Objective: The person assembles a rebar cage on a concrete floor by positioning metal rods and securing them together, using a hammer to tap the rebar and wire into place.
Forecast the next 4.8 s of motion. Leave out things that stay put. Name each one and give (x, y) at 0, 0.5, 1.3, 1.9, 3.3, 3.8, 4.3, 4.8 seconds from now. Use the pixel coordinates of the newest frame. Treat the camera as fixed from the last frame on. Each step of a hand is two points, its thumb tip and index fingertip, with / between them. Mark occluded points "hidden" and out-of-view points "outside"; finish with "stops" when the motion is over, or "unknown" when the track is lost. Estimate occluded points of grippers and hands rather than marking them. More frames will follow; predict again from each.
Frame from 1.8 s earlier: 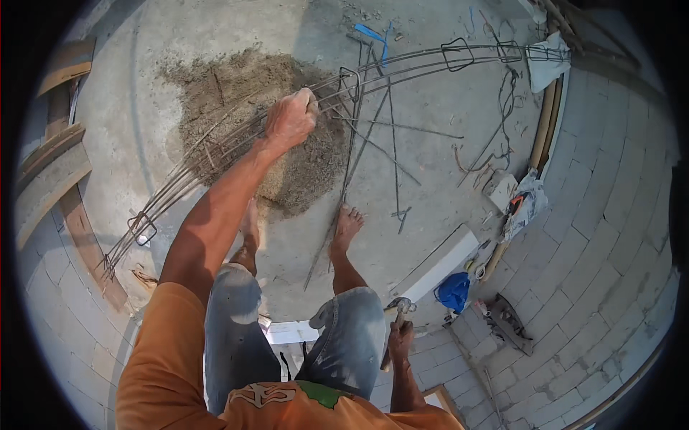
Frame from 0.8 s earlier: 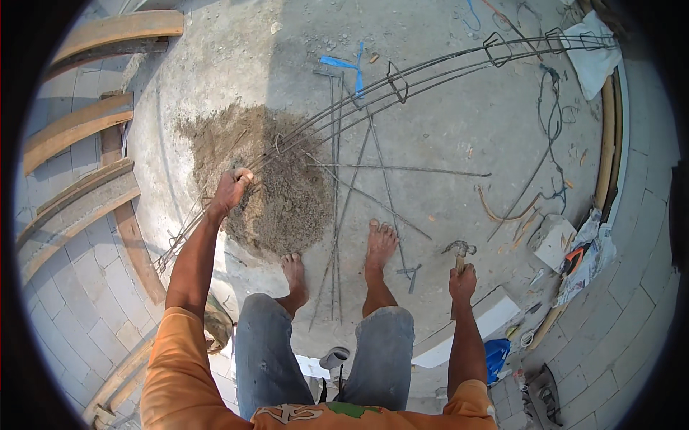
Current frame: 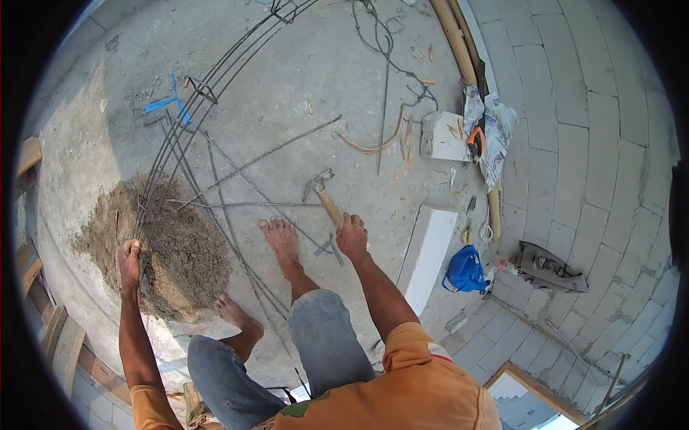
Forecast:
long rebar cage with stirrups: (187, 114) (213, 141) (233, 138) (219, 175) (187, 238) (191, 240) (190, 235) (191, 233)
rusty hacksaw blade: outside outside outside outside hidden (245, 190) (193, 256) (203, 253)
left hand: (137, 239)/(138, 246) (162, 284)/(164, 279) (170, 279)/(172, 280) (167, 279)/(169, 280) (187, 256)/(189, 257) (190, 246)/(190, 243) stops
right hand: (342, 226)/(348, 211) (371, 361)/(373, 354) (448, 185)/(447, 178) (373, 41)/(373, 29) (343, 148)/(346, 139) (314, 169)/(309, 169) (229, 250)/(217, 239) (219, 250)/(213, 242)

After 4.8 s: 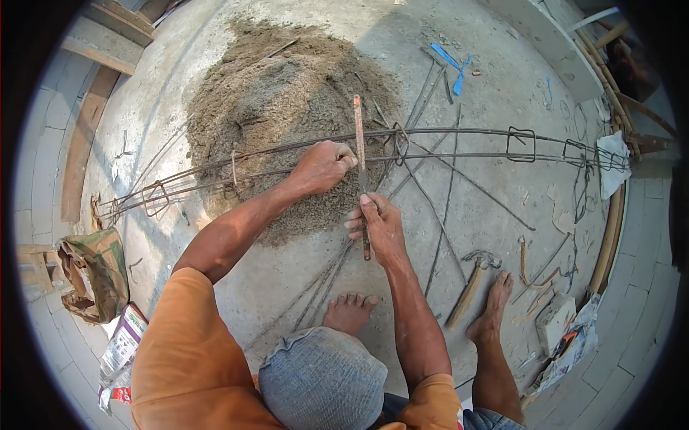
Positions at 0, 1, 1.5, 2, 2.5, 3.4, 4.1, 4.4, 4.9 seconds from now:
rusty hacksaw blade: (362, 172) (360, 157) (354, 178) (357, 142) (351, 170) (347, 149) (346, 162) (345, 152) (344, 135)
right hand: (364, 197)/(361, 186) (355, 201)/(371, 157) (350, 221)/(366, 180) (358, 191)/(372, 147) (355, 225)/(373, 184) (369, 192)/(375, 154) (369, 211)/(378, 170) (361, 206)/(373, 160) (361, 191)/(374, 149)

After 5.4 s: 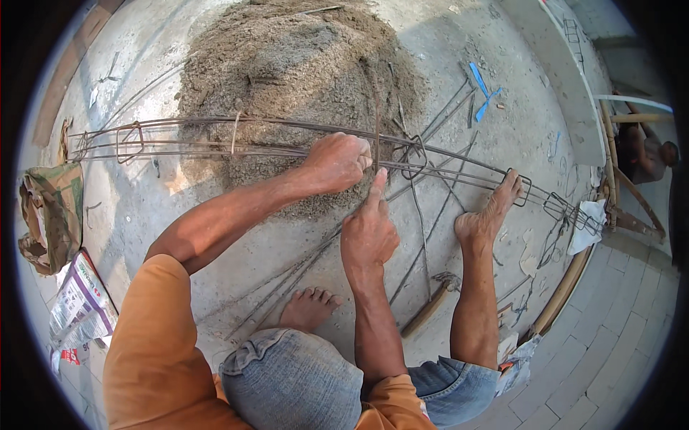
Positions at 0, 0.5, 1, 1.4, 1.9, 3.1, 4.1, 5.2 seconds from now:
rusty hacksaw blade: (377, 164) (377, 174) (385, 159) (381, 174) (387, 157) (378, 155) (386, 147) (390, 134)
left hand: (368, 157)/(363, 159) (367, 156)/(363, 158) (375, 144)/(371, 144) (372, 149)/(369, 148) (374, 150)/(370, 150) (364, 154)/(361, 158) (371, 151)/(365, 154) (377, 154)/(372, 156)
right hand: (360, 210)/(386, 169) (362, 211)/(388, 170) (368, 207)/(398, 166) (371, 219)/(393, 183) (370, 203)/(397, 158) (364, 198)/(387, 158) (371, 193)/(395, 156) (375, 182)/(399, 139)

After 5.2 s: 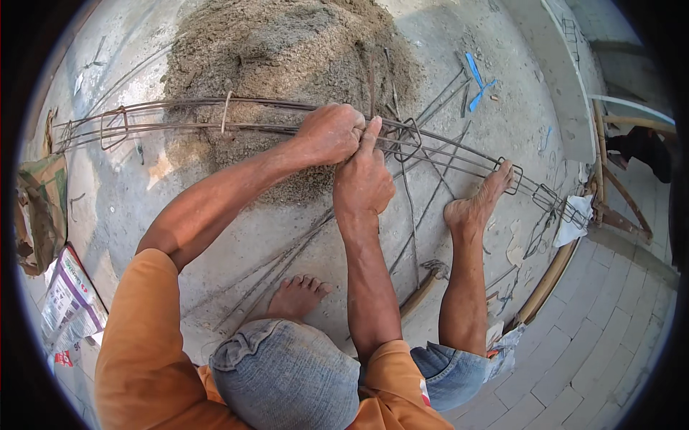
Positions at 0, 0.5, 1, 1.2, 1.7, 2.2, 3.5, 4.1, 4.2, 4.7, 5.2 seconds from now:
long rebar cage with stirrups: (370, 132) (363, 127) (364, 131) (367, 132) (358, 133) (360, 137) (367, 138) (370, 140) (363, 135) (372, 138) (356, 134)
rusty hacksaw blade: (372, 118) (363, 148) (363, 148) (369, 120) (358, 150) (356, 155) (370, 125) (372, 126) (363, 146) (373, 124) (357, 167)
left hand: (358, 139)/(353, 140) (350, 127)/(346, 128) (351, 135)/(348, 134) (356, 133)/(351, 134) (344, 138)/(343, 140) (346, 135)/(345, 137) (356, 141)/(351, 143) (355, 142)/(352, 144) (352, 137)/(348, 140) (359, 141)/(355, 141) (344, 138)/(341, 140)
right hand: (356, 167)/(381, 123) (349, 194)/(374, 151) (345, 199)/(371, 156) (349, 163)/(380, 120) (345, 200)/(368, 156) (343, 203)/(366, 163) (353, 168)/(381, 127) (359, 177)/(379, 134) (353, 186)/(374, 144) (351, 175)/(383, 130) (341, 211)/(365, 174)

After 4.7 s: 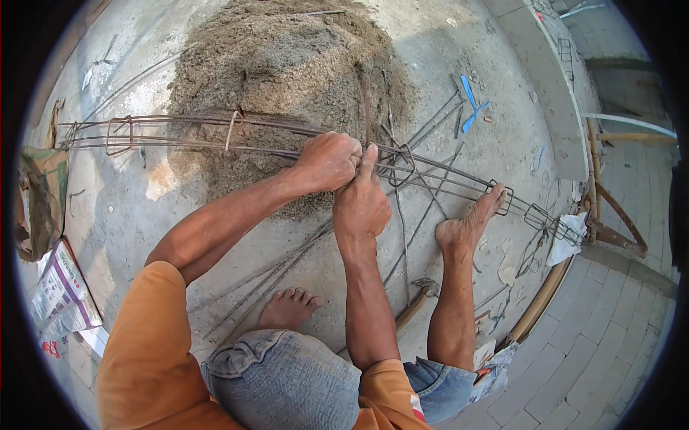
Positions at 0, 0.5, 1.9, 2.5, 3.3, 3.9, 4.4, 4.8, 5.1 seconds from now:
long rebar cage with stirrups: (366, 156) (351, 152) (367, 152) (357, 149) (358, 153) (359, 151) (357, 152) (358, 157) (354, 153)
rusty hacksaw blade: (368, 142) (351, 183) (366, 146) (358, 178) (362, 160) (366, 166) (358, 173) (361, 157) (356, 180)
left hand: (354, 158)/(350, 158) (340, 154)/(336, 157) (352, 158)/(348, 158) (350, 151)/(346, 150) (350, 154)/(347, 153) (351, 154)/(347, 153) (351, 152)/(347, 152) (349, 159)/(344, 160) (347, 157)/(341, 157)
right hand: (346, 191)/(377, 148) (335, 226)/(359, 191) (349, 200)/(373, 160) (348, 220)/(368, 183) (347, 197)/(371, 163) (354, 203)/(376, 168) (346, 212)/(367, 178) (342, 200)/(368, 162) (340, 218)/(364, 183)

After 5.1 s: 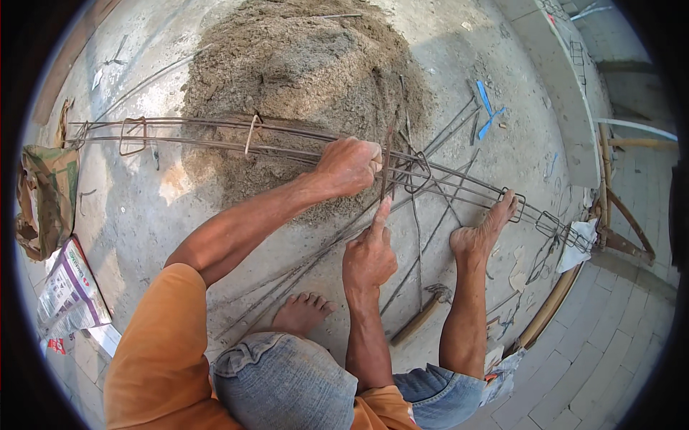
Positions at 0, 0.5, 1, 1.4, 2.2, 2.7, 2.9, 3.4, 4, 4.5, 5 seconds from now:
long rebar cage with stirrups: (384, 162) (388, 163) (394, 166) (385, 160) (391, 160) (407, 167) (396, 163) (407, 161) (385, 163) (379, 161) (394, 165)
rusty hacksaw blade: (384, 190) (387, 176) (396, 164) (384, 184) (391, 188) (409, 202) (401, 170) (408, 180) (387, 182) (379, 187) (393, 170)
left hand: (377, 166)/(371, 166) (382, 168)/(379, 168) (383, 164)/(378, 163) (381, 161)/(378, 159) (382, 162)/(377, 161) (380, 171)/(380, 168) (379, 170)/(378, 166) (388, 169)/(388, 165) (383, 159)/(379, 157) (375, 163)/(372, 162) (378, 163)/(375, 162)
right hand: (366, 227)/(393, 194) (373, 223)/(400, 183) (379, 211)/(402, 173) (368, 224)/(396, 186) (377, 230)/(399, 194) (383, 222)/(398, 186) (389, 214)/(401, 176) (392, 220)/(408, 184) (373, 223)/(397, 186) (367, 220)/(391, 185) (373, 216)/(397, 178)

